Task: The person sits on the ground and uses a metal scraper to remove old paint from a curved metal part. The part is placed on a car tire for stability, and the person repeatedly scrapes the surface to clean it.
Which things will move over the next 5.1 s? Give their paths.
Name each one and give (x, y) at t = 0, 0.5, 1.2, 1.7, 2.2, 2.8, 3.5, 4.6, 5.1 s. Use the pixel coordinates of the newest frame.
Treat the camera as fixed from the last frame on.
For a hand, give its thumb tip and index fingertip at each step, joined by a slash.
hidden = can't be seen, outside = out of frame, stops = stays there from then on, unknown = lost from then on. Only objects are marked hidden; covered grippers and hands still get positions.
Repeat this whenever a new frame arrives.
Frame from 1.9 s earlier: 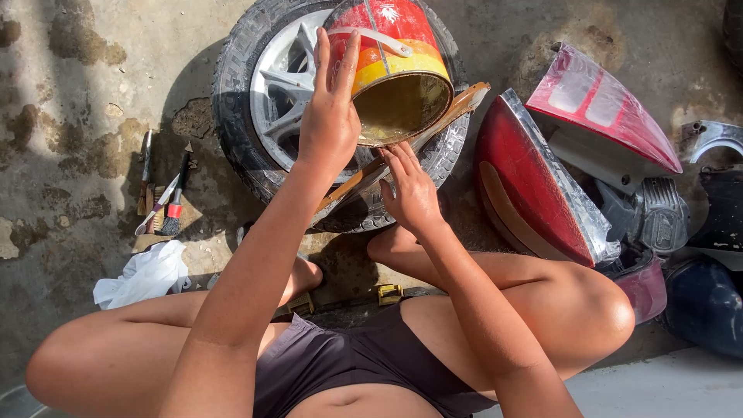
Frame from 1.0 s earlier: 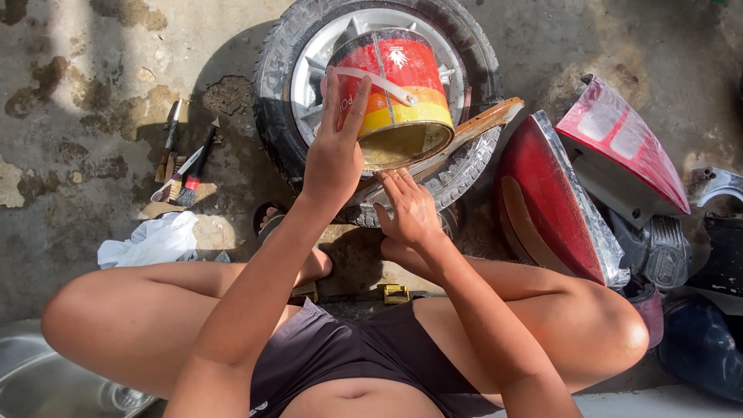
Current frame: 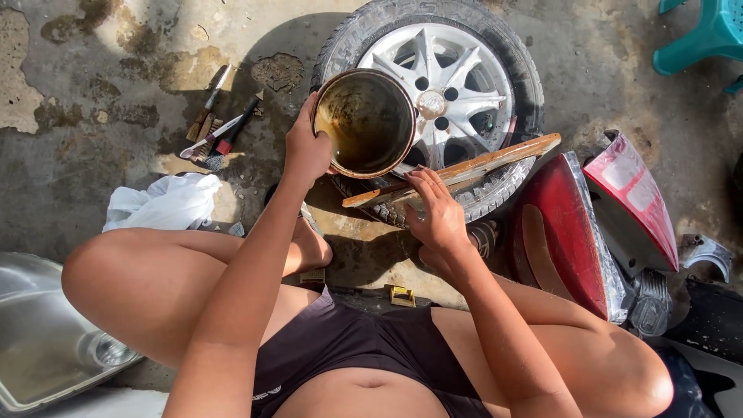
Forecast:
red and yellow tin can: (363, 123) (368, 107) stops
long rusty metal chain guard: (453, 174) (453, 174) (454, 184) (456, 184) (454, 187) (445, 185) (441, 182) (430, 183) (435, 182)
dark brown piece of sandpaper: (406, 172) (417, 168) (463, 145) (443, 157) hidden hidden (496, 143) (544, 132) (556, 132)
left hand: (317, 133)/(312, 91) (358, 172)/(323, 159) (356, 219)/(367, 185) (357, 221)/(369, 190) (356, 220)/(370, 190) (354, 214)/(370, 187) (353, 210)/(373, 183) (350, 205)/(366, 177) (347, 203)/(361, 174)
right hand: (405, 209)/(408, 179) (402, 193)/(407, 173) (457, 172)/(451, 151) (440, 180)/(430, 161) (464, 174)/(458, 152) (480, 165)/(472, 149) (497, 161)/(490, 146) (542, 148)/(540, 133) (560, 140)/(554, 130)

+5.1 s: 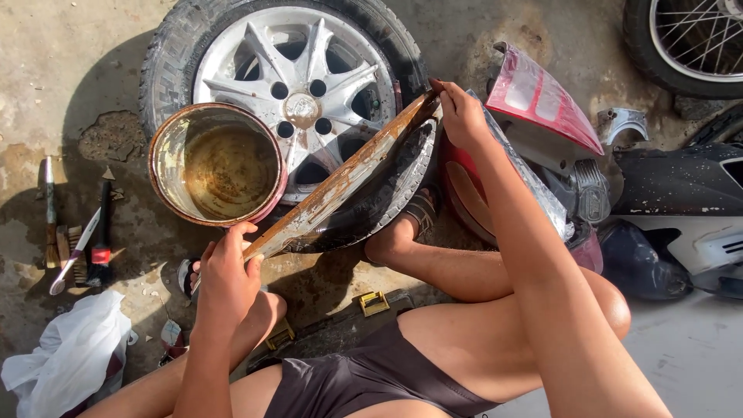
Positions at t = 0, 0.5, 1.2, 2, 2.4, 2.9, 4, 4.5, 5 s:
dark brown piece of sandpaper: (435, 86) (423, 83) (306, 191) (276, 217) (271, 223) (253, 246) (285, 213) (311, 191) (339, 166)
left hand: (256, 260)/(254, 227) (258, 259)/(255, 228) (280, 250)/(272, 219) (286, 246)/(255, 218) (296, 246)/(264, 214) (279, 254)/(260, 215) (286, 254)/(251, 218) stops
right hand: (443, 95)/(433, 83) (430, 89)/(422, 86) (311, 217)/(298, 201) (288, 241)/(271, 226) (286, 247)/(268, 234) (263, 269)/(248, 260) (296, 229)/(283, 219) (317, 218)/(304, 202) (355, 188)/(334, 176)

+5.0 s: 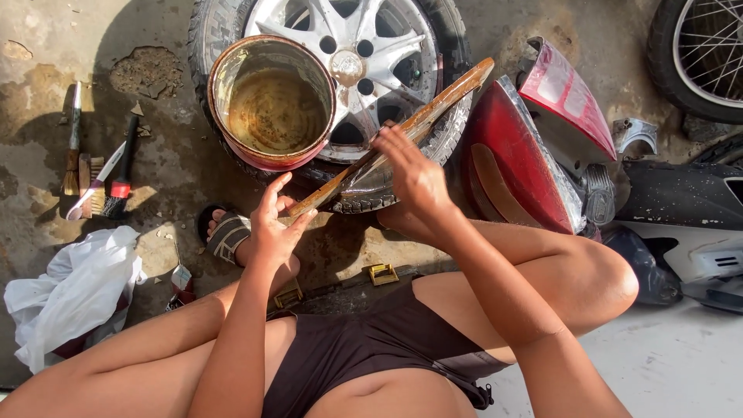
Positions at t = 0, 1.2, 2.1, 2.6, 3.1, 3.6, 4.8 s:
dark brown piece of sandpaper: (384, 131) (393, 130) (388, 132) (394, 133) (390, 130) hidden (491, 71)
right hand: (396, 155)/(377, 141) (394, 156)/(384, 139) (391, 156)/(378, 139) (397, 158)/(384, 143) (392, 155)/(378, 139) (412, 140)/(403, 122) (496, 81)/(494, 71)

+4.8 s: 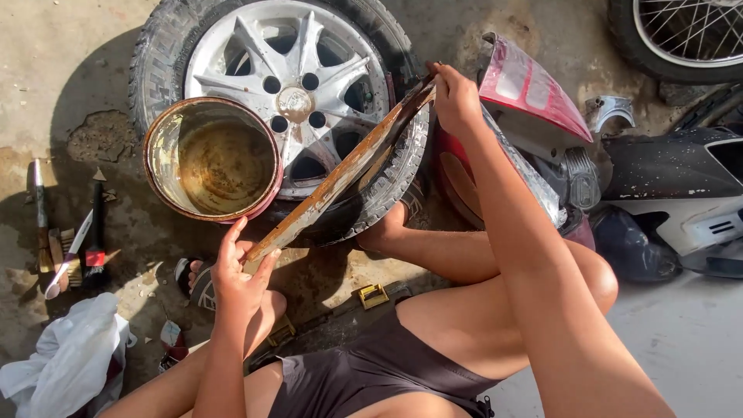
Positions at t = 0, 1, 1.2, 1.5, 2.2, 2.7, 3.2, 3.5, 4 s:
long rusty metal chain guard: (344, 174) (356, 145) (357, 147) (349, 123) (356, 116) (358, 110) (372, 150) (358, 171) (272, 151)
dark brown piece of sandpaper: (433, 71) (391, 120) (376, 128) (362, 119) (355, 90) (327, 163) (428, 164) (464, 167) (501, 179)
left hand: (277, 255)/(243, 220) (294, 242)/(292, 239) (297, 237)/(297, 235) (297, 237)/(302, 239) (300, 242)/(307, 240) (315, 238)/(320, 234) (347, 242)/(343, 237) (333, 264)/(335, 243) (265, 336)/(252, 268)
right hand: (439, 80)/(437, 69) (401, 146)/(389, 122) (386, 151)/(372, 131) (370, 143)/(354, 125) (370, 114)/(352, 93) (343, 186)/(319, 176) (445, 163)/(440, 150) (494, 173)/(474, 141) (520, 202)/(500, 172)

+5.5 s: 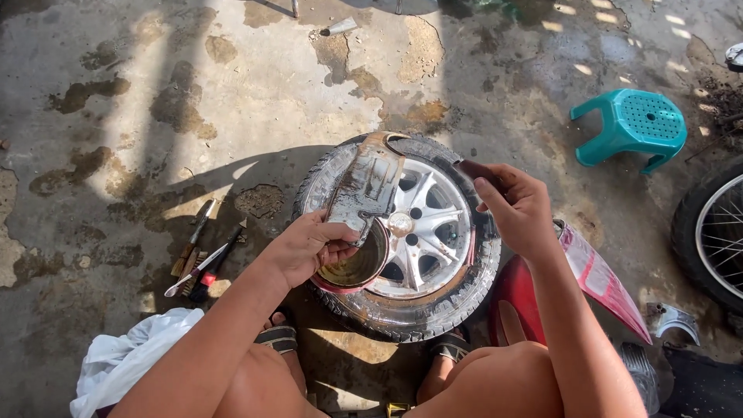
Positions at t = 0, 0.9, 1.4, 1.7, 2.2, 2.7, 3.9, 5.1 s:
red and yellow tin can: (352, 258) (352, 258) (352, 258) (352, 258) (352, 258) (352, 258) (352, 258) (349, 230)
long rusty metal chain guard: (366, 186) (395, 220) (434, 272) (398, 269) (397, 264) (397, 261) (389, 279) (381, 292)
dark brown piece of sandpaper: (478, 175) (489, 188) (521, 199) (505, 226) (500, 224) (518, 215) (522, 231) (473, 241)
left hand: (355, 234)/(332, 216) (384, 304)/(347, 254) (379, 370)/(372, 351) (336, 348)/(330, 317) (383, 311)/(382, 282) (399, 294)/(400, 270) (379, 312)/(386, 272) (336, 251)/(306, 248)
right hand: (476, 179)/(468, 172) (486, 196)/(474, 183) (520, 208)/(509, 196) (505, 235)/(494, 223) (501, 233)/(491, 223) (518, 225)/(510, 215) (523, 241)/(514, 231) (473, 248)/(466, 239)

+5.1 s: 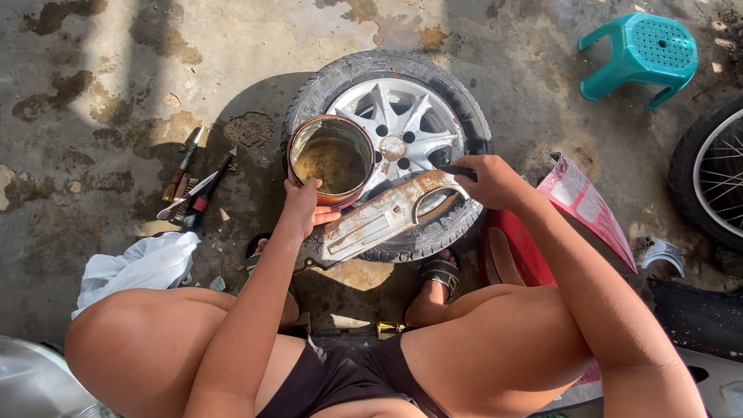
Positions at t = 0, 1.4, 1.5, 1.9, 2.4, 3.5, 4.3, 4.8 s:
red and yellow tin can: (331, 161) (335, 107) stops
long rusty metal chain guard: (366, 226) (352, 222) (351, 220) (354, 221) (353, 223) (366, 221) (368, 225) (373, 222)
dark brown piece of sandpaper: (457, 172) (436, 168) (432, 168) (428, 168) (420, 164) (433, 179) (438, 181) (444, 178)
left hand: (319, 184)/(289, 183) (374, 218)/(374, 200) (373, 231)/(376, 208) (371, 233)/(374, 206) (377, 231)/(379, 205) (383, 208)/(381, 207) (385, 222)/(388, 212) (387, 221)/(389, 212)
right hand: (457, 179)/(450, 171) (444, 176)/(432, 171) (442, 177)/(431, 170) (441, 174)/(428, 167) (424, 172)/(416, 167) (445, 201)/(428, 182) (444, 195)/(434, 191) (441, 187)/(441, 193)

